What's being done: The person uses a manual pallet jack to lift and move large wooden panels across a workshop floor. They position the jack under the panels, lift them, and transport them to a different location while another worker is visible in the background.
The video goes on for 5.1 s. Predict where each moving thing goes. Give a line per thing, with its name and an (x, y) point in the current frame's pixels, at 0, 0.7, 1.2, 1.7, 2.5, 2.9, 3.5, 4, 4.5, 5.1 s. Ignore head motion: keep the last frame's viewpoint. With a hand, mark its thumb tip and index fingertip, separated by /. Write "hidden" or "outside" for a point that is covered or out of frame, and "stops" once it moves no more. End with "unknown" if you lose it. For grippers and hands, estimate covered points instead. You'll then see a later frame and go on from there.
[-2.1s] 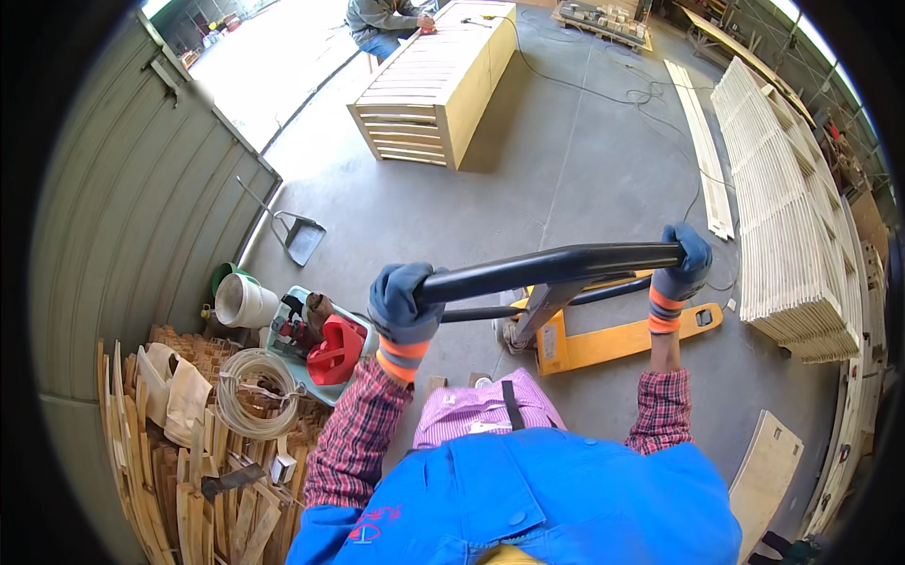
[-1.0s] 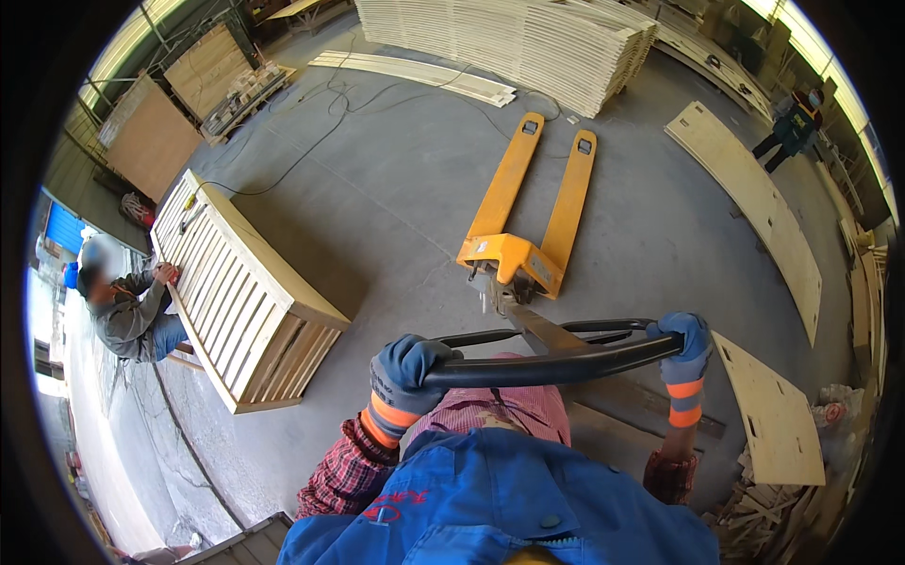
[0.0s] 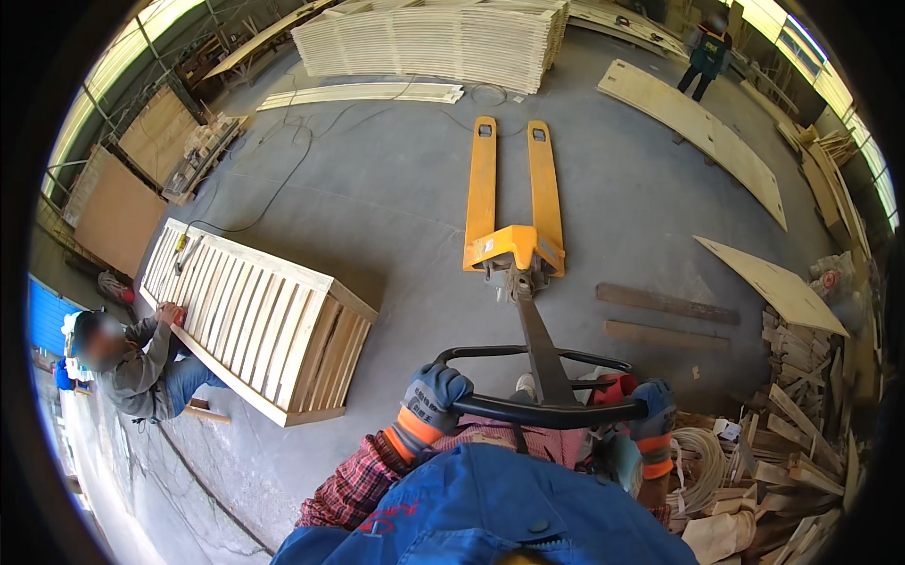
yellow manual pallet jack: (518, 244) (451, 367) (466, 482) (431, 499) (435, 471) (364, 384) (328, 262) (333, 167) (309, 127) (315, 89)
left hand: (464, 401)/(466, 394) (396, 436)/(388, 418) (376, 517)/(362, 517) (396, 561)/(399, 559) (397, 533)/(385, 530) (331, 449)/(313, 441) (261, 268)/(255, 251) (248, 195)/(241, 184) (224, 149)/(219, 141) (258, 89)/(257, 85)
right hand: (631, 403)/(638, 402) (631, 452)/(631, 467) (597, 533)/(594, 552) (625, 515)/(621, 537) (582, 365)/(595, 389) (512, 280)/(519, 298) (417, 163)/(425, 160) (356, 98)/(361, 90) (323, 79)/(316, 72) (320, 64)/(316, 55)

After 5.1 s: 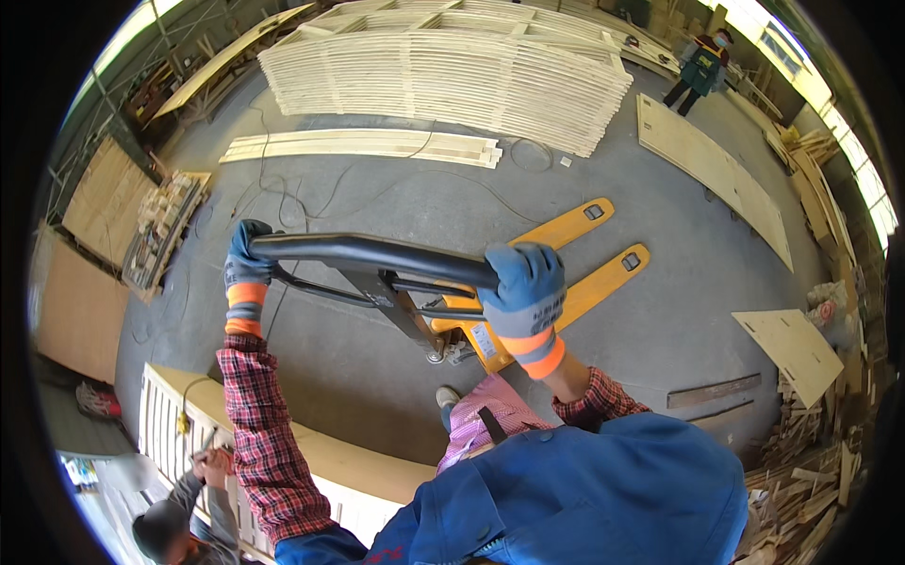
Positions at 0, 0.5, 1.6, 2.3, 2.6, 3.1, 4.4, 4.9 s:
yellow manual pallet jack: (471, 323) (491, 208) (583, 107) (632, 93) (659, 101) (668, 98) (660, 165) (700, 213)
left hand: (272, 244)/(266, 235) (402, 119)/(394, 113) (565, 71)/(563, 62) (630, 67)/(628, 61) (639, 64)/(639, 59) (625, 60)/(626, 56) (640, 195)/(636, 183) (644, 190)/(640, 179)
right hand: (493, 273)/(492, 255) (531, 200)/(535, 182) (661, 127)/(663, 115) (709, 120)/(711, 115) (706, 113)/(708, 108) (687, 110)/(690, 106) (727, 247)/(735, 248) (746, 245)/(751, 244)

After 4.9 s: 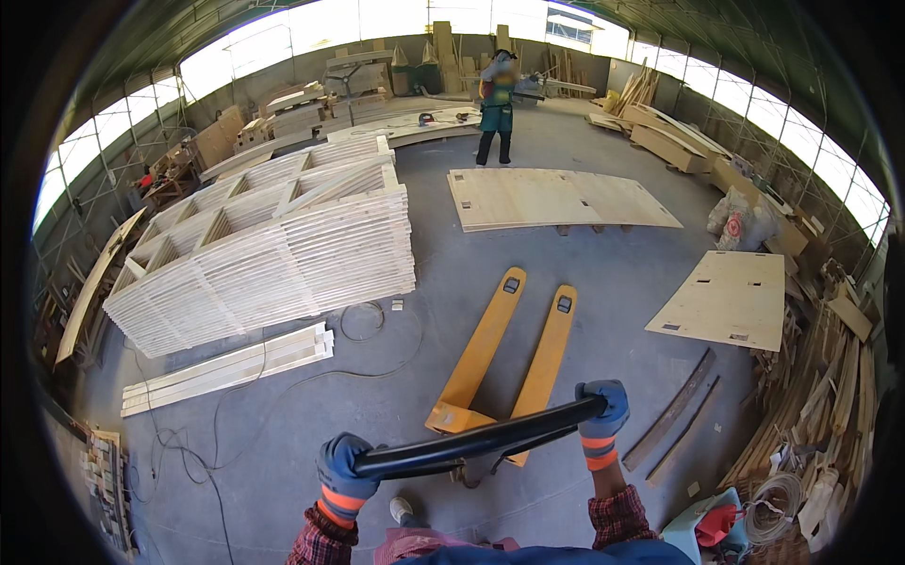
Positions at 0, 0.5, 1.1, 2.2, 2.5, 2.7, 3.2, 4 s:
yellow manual pallet jack: (478, 428) (500, 449) (453, 387) (423, 243) (451, 221) (465, 208) (520, 199) (619, 217)
left hand: (383, 455)/(364, 456) (422, 553)/(410, 539) (354, 449)/(339, 449) (346, 189)/(343, 184) (397, 166)/(397, 163) (441, 158)/(441, 154) (535, 159)/(534, 155) (647, 188)/(643, 181)
right hand: (584, 389)/(589, 390) (601, 426)/(613, 429) (493, 308)/(500, 309) (413, 217)/(415, 207) (436, 208)/(441, 193) (466, 204)/(470, 192) (550, 195)/(554, 189) (713, 251)/(725, 253)

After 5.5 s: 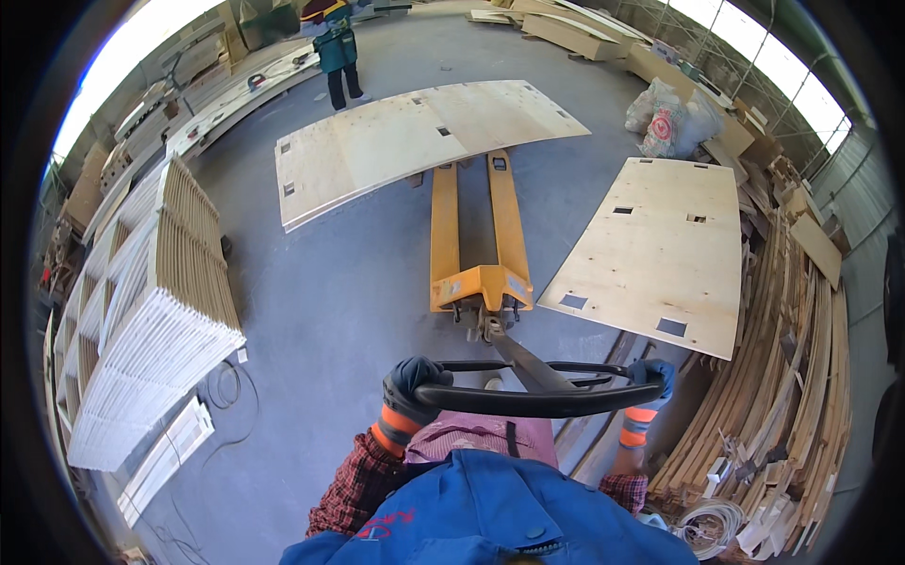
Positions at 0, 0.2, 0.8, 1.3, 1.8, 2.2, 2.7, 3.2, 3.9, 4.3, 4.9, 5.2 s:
yellow manual pallet jack: (484, 284) (478, 322) (532, 373) (549, 374) (517, 268) (510, 208) (540, 169) (566, 148) (555, 180) (587, 181) (560, 158) (548, 156)
left hand: (450, 374)/(431, 380) (452, 411)/(435, 419) (487, 477)/(467, 485) (461, 421)/(447, 436) (446, 246)/(437, 247) (499, 158)/(493, 150) (542, 123)/(536, 119) (559, 152)/(554, 150) (488, 192)/(482, 190) (504, 192)/(496, 196) (504, 117)/(498, 108) (571, 103)/(565, 97)
right hand: (639, 365)/(648, 366) (648, 386)/(658, 387) (700, 399)/(697, 395) (686, 371)/(685, 373) (673, 303)/(669, 307) (666, 237)/(673, 239) (671, 180)/(677, 179) (669, 166)/(669, 168) (662, 257)/(665, 256) (685, 237)/(683, 236) (643, 188)/(650, 186) (680, 189)/(685, 189)

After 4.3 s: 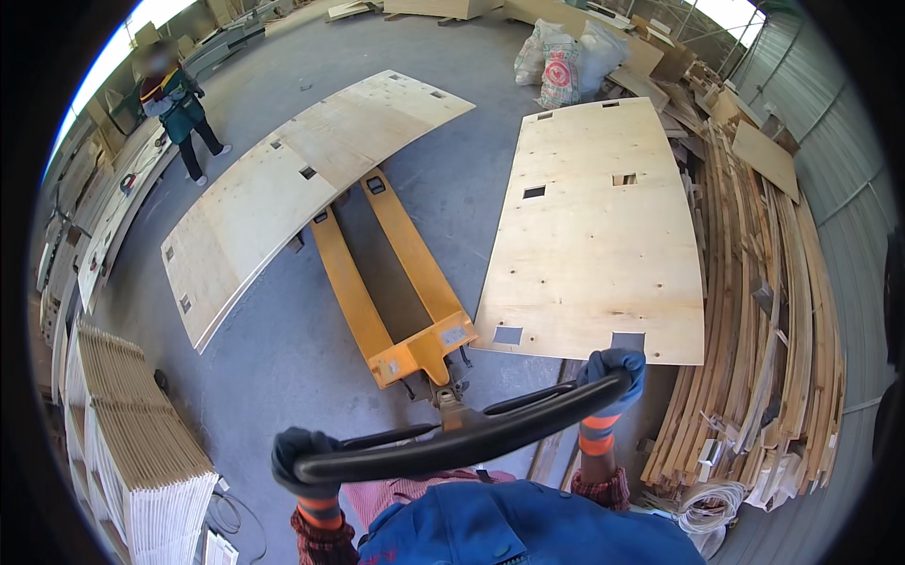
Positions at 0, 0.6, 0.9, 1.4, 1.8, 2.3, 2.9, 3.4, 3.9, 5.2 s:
yellow manual pallet jack: (424, 349) (386, 285) (384, 252) (398, 206) (426, 188) (434, 241) (441, 216) (460, 210) (455, 191) (349, 418)
left hand: (313, 428)/(306, 443) (300, 228)/(287, 219) (396, 145)/(384, 138) (424, 230)/(409, 218) (445, 218)/(426, 210) (439, 305)/(430, 315) (435, 276)/(430, 286) (407, 255)/(407, 263) (384, 245)/(383, 257) (306, 481)/(292, 484)
right hand: (614, 359)/(610, 360) (536, 281)/(548, 275) (603, 231)/(611, 229) (613, 180)/(616, 184) (617, 166)/(617, 169) (633, 225)/(635, 227) (599, 169)/(608, 167) (573, 150)/(580, 147) (579, 153)/(582, 155) (474, 543)/(476, 552)

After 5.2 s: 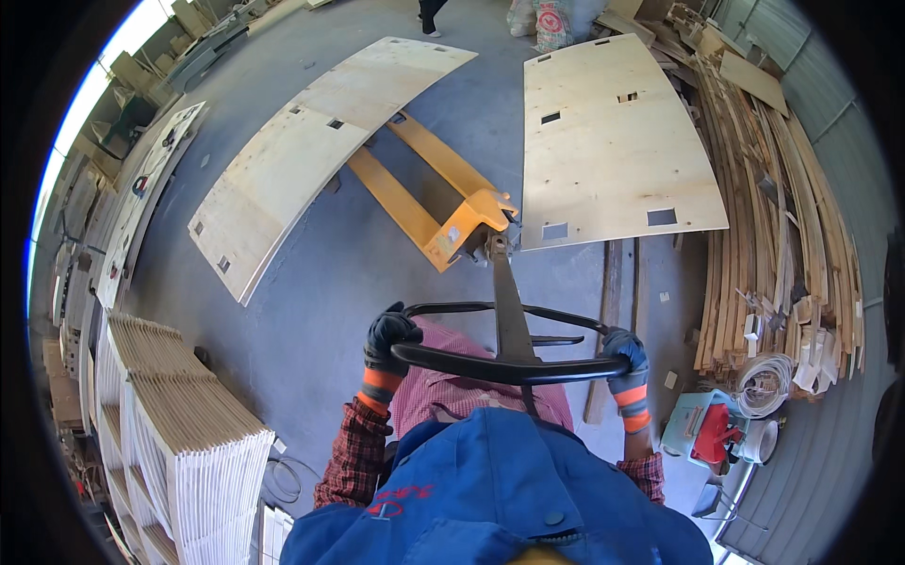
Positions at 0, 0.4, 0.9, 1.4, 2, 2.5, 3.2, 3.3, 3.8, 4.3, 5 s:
yellow manual pallet jack: (470, 226) (433, 326) (445, 456) (468, 552) (441, 547) (490, 505) (509, 390) (499, 366) (479, 287) (523, 239) (516, 181)
left hand: (414, 331)/(402, 333) (430, 420)/(408, 425) (457, 513)/(440, 522) outside (475, 514)/(450, 516) (532, 469)/(512, 471) (583, 386)/(564, 398) (588, 363)/(568, 372) (579, 307)/(560, 311) (568, 308)/(553, 308) (460, 167)/(454, 165)
right hand: (599, 351)/(606, 354) (643, 414)/(650, 417) (701, 429)/(703, 435) outside outside (706, 510)/(710, 507) (745, 306)/(749, 306) (741, 279)/(746, 280) (714, 214)/(722, 220) (711, 212)/(718, 219) (663, 132)/(663, 136)

